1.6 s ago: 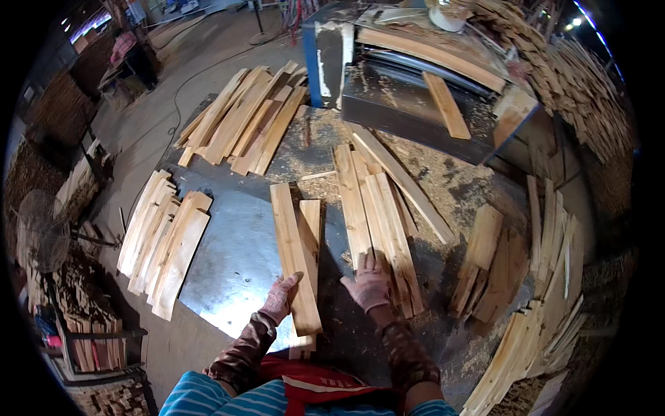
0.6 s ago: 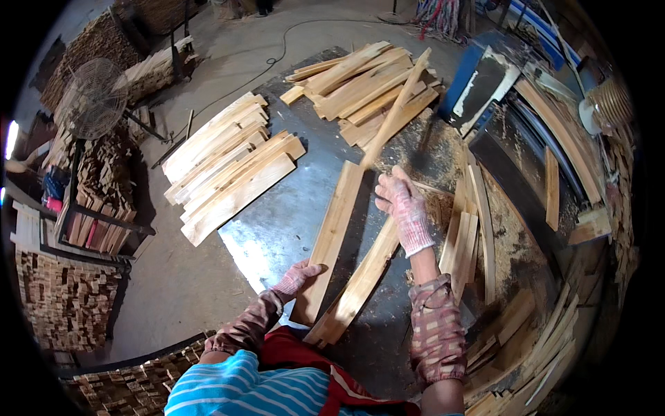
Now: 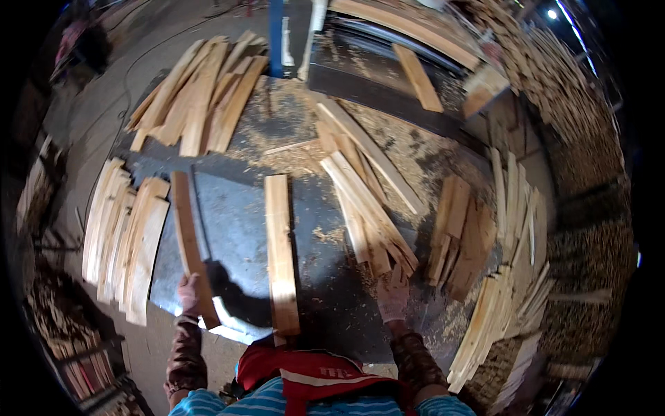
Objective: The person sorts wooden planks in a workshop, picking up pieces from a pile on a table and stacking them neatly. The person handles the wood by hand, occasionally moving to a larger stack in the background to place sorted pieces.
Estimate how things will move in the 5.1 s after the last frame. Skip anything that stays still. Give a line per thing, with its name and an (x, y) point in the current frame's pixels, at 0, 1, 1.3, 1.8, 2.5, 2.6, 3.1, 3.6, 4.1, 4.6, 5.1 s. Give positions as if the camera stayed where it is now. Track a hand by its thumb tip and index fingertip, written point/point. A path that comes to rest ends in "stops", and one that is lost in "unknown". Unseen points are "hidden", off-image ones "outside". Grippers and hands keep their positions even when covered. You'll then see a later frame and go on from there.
long pale wooden plank: (191, 250) (154, 243) stops
long knotty wooden plank: (374, 211) (361, 216) (324, 220) (271, 251) stops
long tan wooden plank: hidden hidden (365, 213) (355, 201) (295, 237) (291, 238) (201, 134) (211, 104) stops
bark-edged wooden plank: hidden hidden hidden hidden (346, 194) (343, 192) (333, 239) (323, 239) (302, 237) (281, 246) (281, 257)
wide rough wooden plank: hidden hidden hidden (364, 177) (364, 177) (364, 177) (364, 177) (364, 177) (352, 179) (345, 233) (342, 254)
left hand: (195, 275)/(195, 273) (273, 256)/(278, 241) (324, 265)/(325, 254) (276, 293)/(265, 285) (297, 285)/(306, 270) (293, 287)/(304, 274) (196, 161)/(192, 144) (327, 257)/(327, 251) (297, 257)/(302, 253) (283, 277)/(288, 270) (289, 293)/(294, 280)
right hand: (380, 282)/(401, 264) (376, 272)/(373, 265) (342, 287)/(343, 279) (359, 278)/(380, 252) (349, 257)/(372, 235) (349, 258)/(371, 238) (339, 293)/(335, 291) (333, 297)/(334, 290) (362, 247)/(380, 228) (344, 300)/(372, 281) (350, 320)/(381, 302)

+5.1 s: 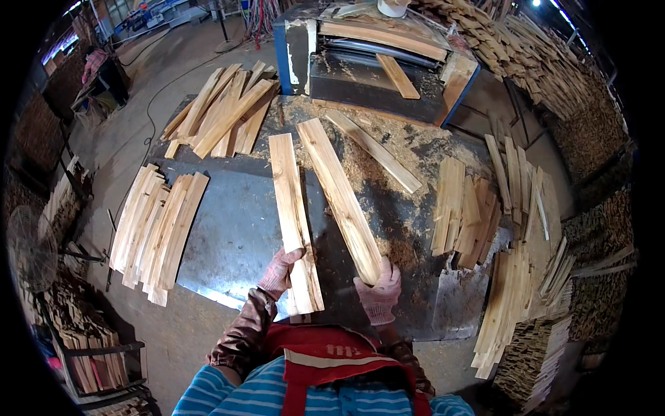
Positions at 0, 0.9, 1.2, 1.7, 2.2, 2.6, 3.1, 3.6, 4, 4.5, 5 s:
bark-edged wooden plank: (294, 222) (309, 218) (334, 215) hidden hidden hidden hidden hidden hidden hidden hidden
wide rough wooden plank: (340, 200) (341, 210) (362, 209) (504, 250) (487, 302) (500, 273) hidden hidden hidden hidden hidden
long smooth wooden plank: (374, 152) (374, 152) (374, 152) (374, 152) (371, 151) (363, 154) (354, 177) (343, 162) (348, 161) (338, 172) (342, 212)
short tan wooden plank: hidden hidden hidden hidden hidden hidden hidden hidden hidden (465, 211) (427, 261)
left hand: (301, 252)/(307, 245) (317, 254)/(323, 247) (350, 249)/(360, 241) (462, 284)/(464, 265) (405, 193)/(393, 182) (402, 177)/(379, 160) (375, 218)/(349, 193) (376, 178)/(346, 172) (361, 174)/(364, 172) (333, 196)/(359, 200) (347, 224)/(351, 221)
right hand: (359, 279)/(386, 258) (337, 305)/(371, 285) (353, 301)/(379, 275) (452, 315)/(469, 302) (490, 314)/(501, 308) (445, 211)/(459, 194) (428, 222)/(437, 206) (401, 258)/(402, 246) (429, 220)/(442, 205) (459, 212)/(468, 209) (411, 297)/(417, 292)

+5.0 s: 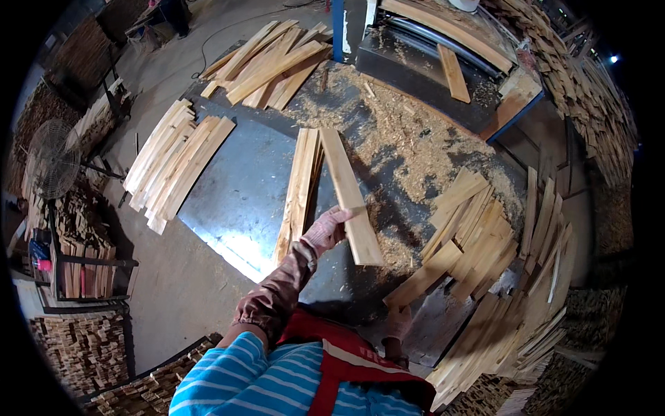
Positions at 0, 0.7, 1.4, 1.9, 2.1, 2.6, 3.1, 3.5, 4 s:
long smooth wooden plank: (350, 196) (304, 192) (298, 183) stops
short tan wooden plank: (423, 275) (426, 271) (354, 220) (347, 235) (356, 230) (354, 219) (338, 220) (334, 227) (333, 225)
short tan wooden plank: (458, 198) (458, 198) (458, 198) (452, 193) (448, 209) (356, 236) (341, 242) (335, 251) (332, 249)
wide knotty wooden plank: hidden hidden hidden hidden hidden hidden (447, 219) (424, 232) (434, 242)
left hand: (350, 210)/(357, 207) (293, 221)/(293, 225) (353, 238)/(358, 244) (347, 249)/(344, 252) (361, 243)/(356, 248) (357, 242)/(360, 237) (337, 242)/(339, 249) (330, 250)/(333, 251) (329, 247)/(334, 246)
right hand: (393, 305)/(401, 301) (390, 296)/(415, 295) (380, 234)/(397, 232) (430, 201)/(456, 189) (432, 215)/(456, 204) (415, 245)/(447, 244) (431, 260)/(432, 252) (389, 272)/(413, 273) (419, 279)/(414, 271)

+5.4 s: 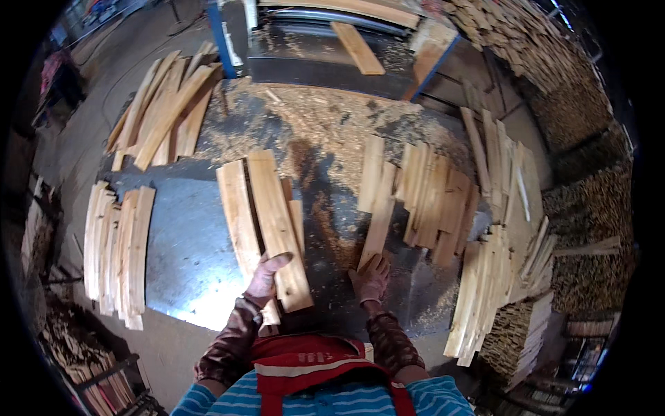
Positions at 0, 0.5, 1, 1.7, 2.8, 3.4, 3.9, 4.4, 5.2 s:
short tan wooden plank: (296, 237) (271, 236) hidden hidden hidden hidden hidden hidden hidden
wide knotty wooden plank: (279, 229) (248, 235) (220, 245) (204, 239) hidden hidden hidden hidden hidden
slim tan wooden plank: (377, 224) (371, 169) (206, 97) (157, 109) stops
short pale wooden plank: (370, 174) (370, 174) (370, 174) (370, 174) (372, 169) (315, 209) (313, 240) (325, 197) (178, 237)
wide grained wooden plank: hidden hidden hidden hidden (435, 203) (435, 203) (424, 215) (348, 216) (244, 247)
left hand: (285, 259)/(290, 253) (256, 266)/(262, 258) (232, 265)/(238, 257) (221, 267)/(216, 240) (146, 251)/(127, 237) (322, 236)/(326, 228) (312, 272)/(317, 267) (344, 244)/(344, 235) (189, 260)/(188, 258)
right hand: (355, 270)/(380, 253) (360, 227)/(376, 212) (207, 157)/(231, 128) (251, 273)/(259, 240) (357, 207)/(382, 199) (366, 235)/(386, 218) (421, 247)/(413, 233) (353, 288)/(348, 274) (261, 272)/(268, 249)

